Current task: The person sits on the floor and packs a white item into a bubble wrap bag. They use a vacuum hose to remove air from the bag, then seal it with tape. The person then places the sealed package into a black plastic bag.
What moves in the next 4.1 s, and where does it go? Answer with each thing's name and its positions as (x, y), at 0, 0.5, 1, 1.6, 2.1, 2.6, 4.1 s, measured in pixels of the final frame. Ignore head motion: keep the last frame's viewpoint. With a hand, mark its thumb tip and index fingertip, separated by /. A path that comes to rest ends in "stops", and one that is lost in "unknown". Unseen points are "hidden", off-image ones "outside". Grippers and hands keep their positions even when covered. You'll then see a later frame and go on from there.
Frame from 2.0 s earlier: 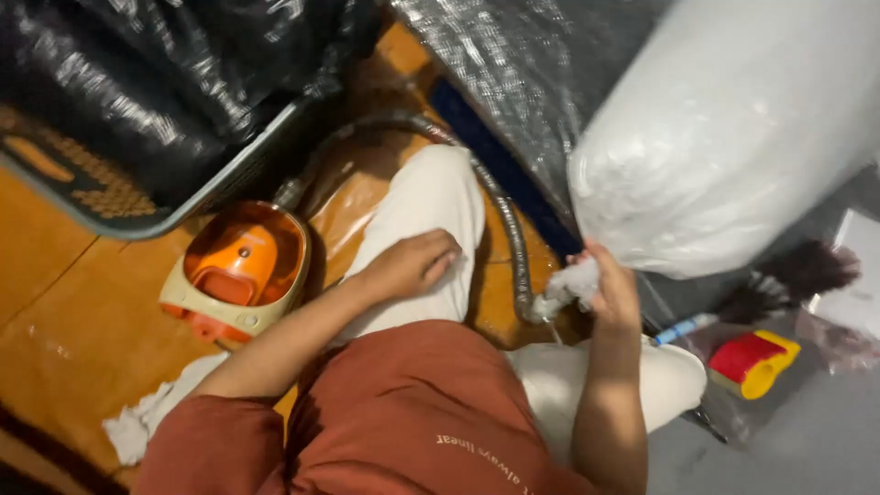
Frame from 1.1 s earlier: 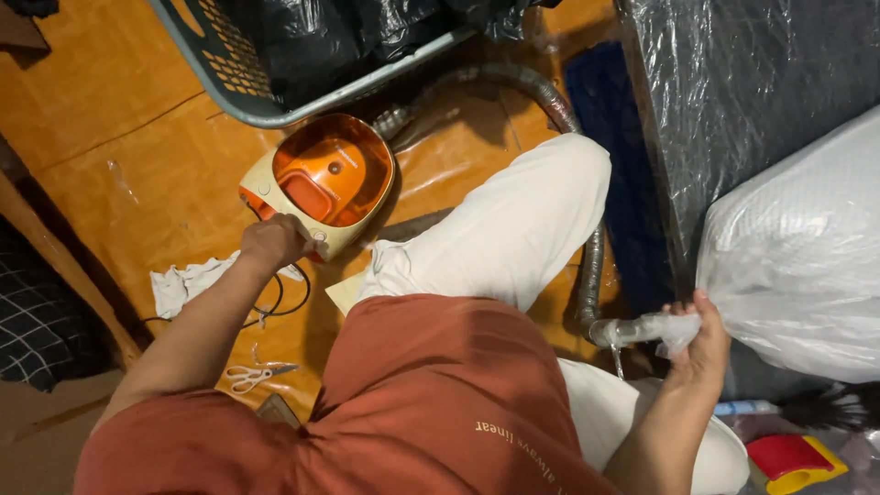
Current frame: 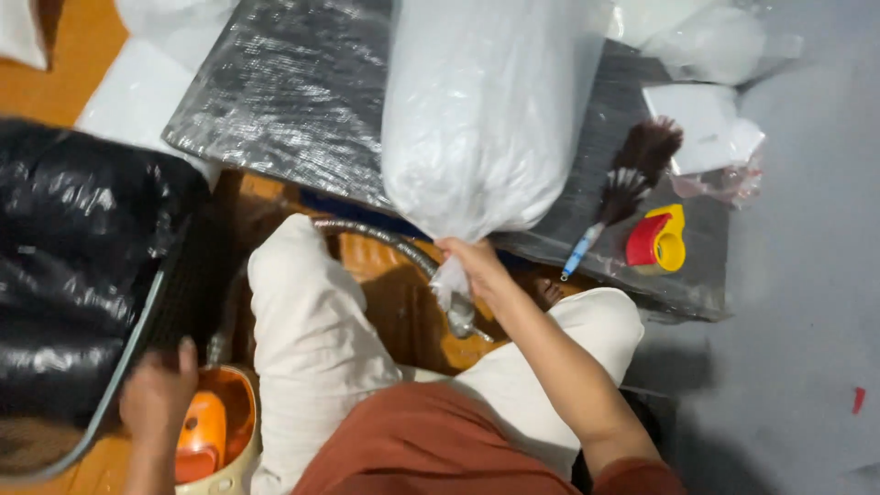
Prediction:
gray vacuum hose with nozzle: (344, 226) (329, 215) (311, 200) (318, 195) (316, 190) stops
left hand: (189, 342)/(171, 368) (470, 129)/(441, 87) (478, 141)/(446, 92) (472, 144)/(445, 99) (472, 144)/(446, 104) (472, 144)/(447, 106) (471, 150)/(449, 115)
right hand: (438, 243)/(445, 246) (436, 249)/(442, 250) (434, 249)/(440, 260) (430, 249)/(434, 254) stops

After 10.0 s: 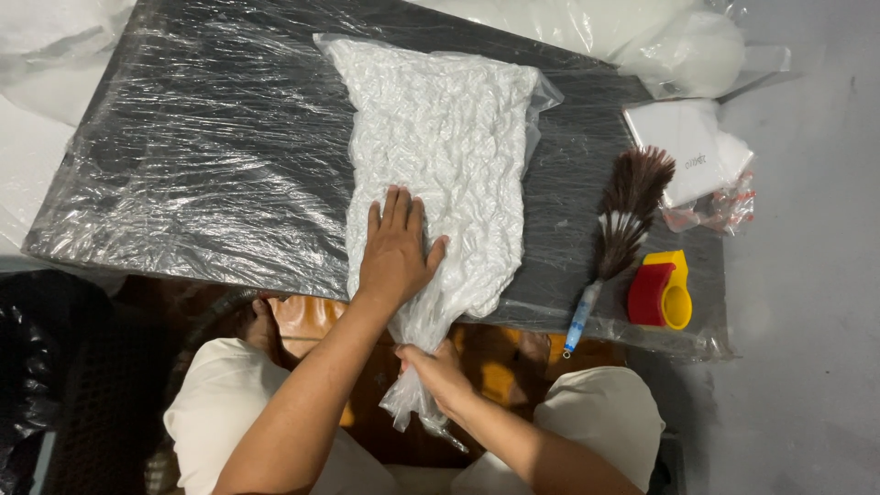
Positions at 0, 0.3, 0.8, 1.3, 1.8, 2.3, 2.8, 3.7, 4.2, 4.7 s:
white pillow in clear plastic bag: (439, 179) (439, 179) (439, 180) (439, 179) (439, 180) (436, 177) (436, 179) (445, 187) (452, 187) (460, 199)
left hand: (444, 237)/(418, 200) (444, 237)/(418, 200) (444, 237)/(418, 200) (444, 237)/(419, 201) (444, 237)/(419, 200) (492, 266)/(474, 205) (499, 297)/(505, 258) (408, 214)/(349, 213) (413, 224)/(373, 199) (425, 242)/(399, 192)
right hand: (402, 352)/(412, 364) (402, 352)/(415, 350) (404, 354)/(415, 348) (402, 351)/(409, 363) (403, 353)/(421, 345) (406, 362)/(420, 352) (417, 350)/(420, 342) (412, 346)/(421, 346) (415, 346)/(426, 366) (395, 363)/(401, 379)

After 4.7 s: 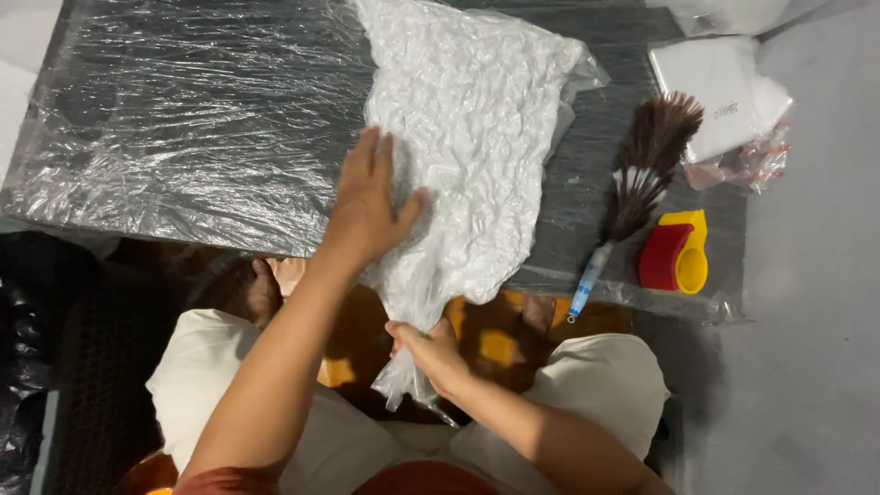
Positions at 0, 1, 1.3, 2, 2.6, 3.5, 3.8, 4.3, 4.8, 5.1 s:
right hand: (392, 325)/(399, 342) (394, 323)/(404, 338) (395, 322)/(404, 340) (395, 323)/(404, 335) (395, 324)/(404, 340) (396, 325)/(402, 343) (398, 326)/(403, 344) (396, 328)/(403, 340) (408, 331)/(413, 338) (408, 327)/(418, 334)

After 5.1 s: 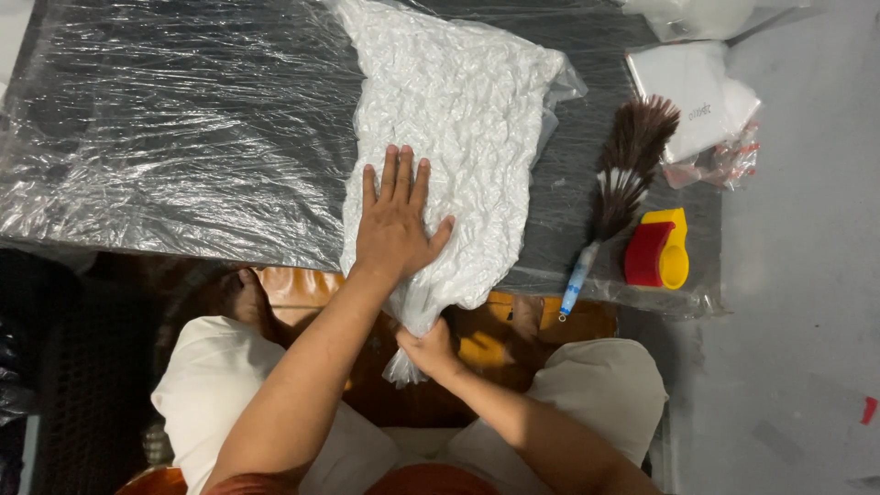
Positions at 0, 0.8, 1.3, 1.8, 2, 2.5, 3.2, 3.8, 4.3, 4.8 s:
white pillow in clear plastic bag: (444, 158) (444, 158) (445, 158) (454, 152) (461, 142) (469, 131) (488, 130) (484, 138) (490, 143) (482, 142)
gray vacuum hose with nozzle: (217, 269) (220, 270) (217, 270) (225, 267) (241, 265) (264, 269) (287, 278) (274, 282) (287, 283) (290, 291)
left hand: (456, 220)/(424, 163) (455, 218)/(424, 162) (456, 219)/(425, 163) (433, 171)/(407, 140) (402, 159)/(347, 141) (403, 169)/(377, 178) (406, 318)/(429, 290) (385, 338)/(400, 311) (441, 342)/(417, 338) (440, 366)/(415, 361)
right hand: (401, 331)/(411, 338) (401, 330)/(412, 337) (397, 335)/(407, 340) (397, 326)/(406, 342) (413, 310)/(423, 327) (422, 291)/(432, 297) (419, 270)/(418, 274) (413, 257)/(401, 266) (423, 242)/(417, 255) (419, 241)/(409, 258)

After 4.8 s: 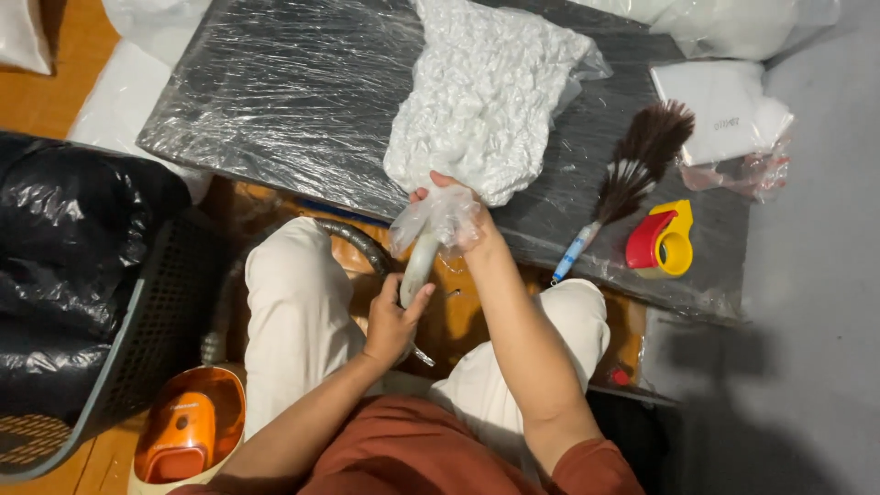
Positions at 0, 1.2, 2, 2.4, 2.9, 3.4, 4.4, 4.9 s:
white pillow in clear plastic bag: (481, 99) (479, 84) (475, 95) (477, 101) (483, 134) (488, 129) (490, 92) (482, 92)
gray vacuum hose with nozzle: (330, 227) (313, 223) (307, 224) (311, 226) (324, 225) stops
left hand: (432, 289)/(414, 286) (346, 282)/(355, 294) (436, 252)/(433, 252) (468, 243)/(467, 241) (145, 398)/(151, 408) (211, 487)/outside (177, 374)/(175, 391) (406, 161)/(399, 181)
right hand: (426, 177)/(417, 190) (439, 196)/(457, 192) (460, 219)/(478, 215) (471, 219)/(488, 215) (486, 221)/(505, 214) (491, 218)/(510, 209) (473, 223)/(482, 228) (475, 227)/(483, 228)

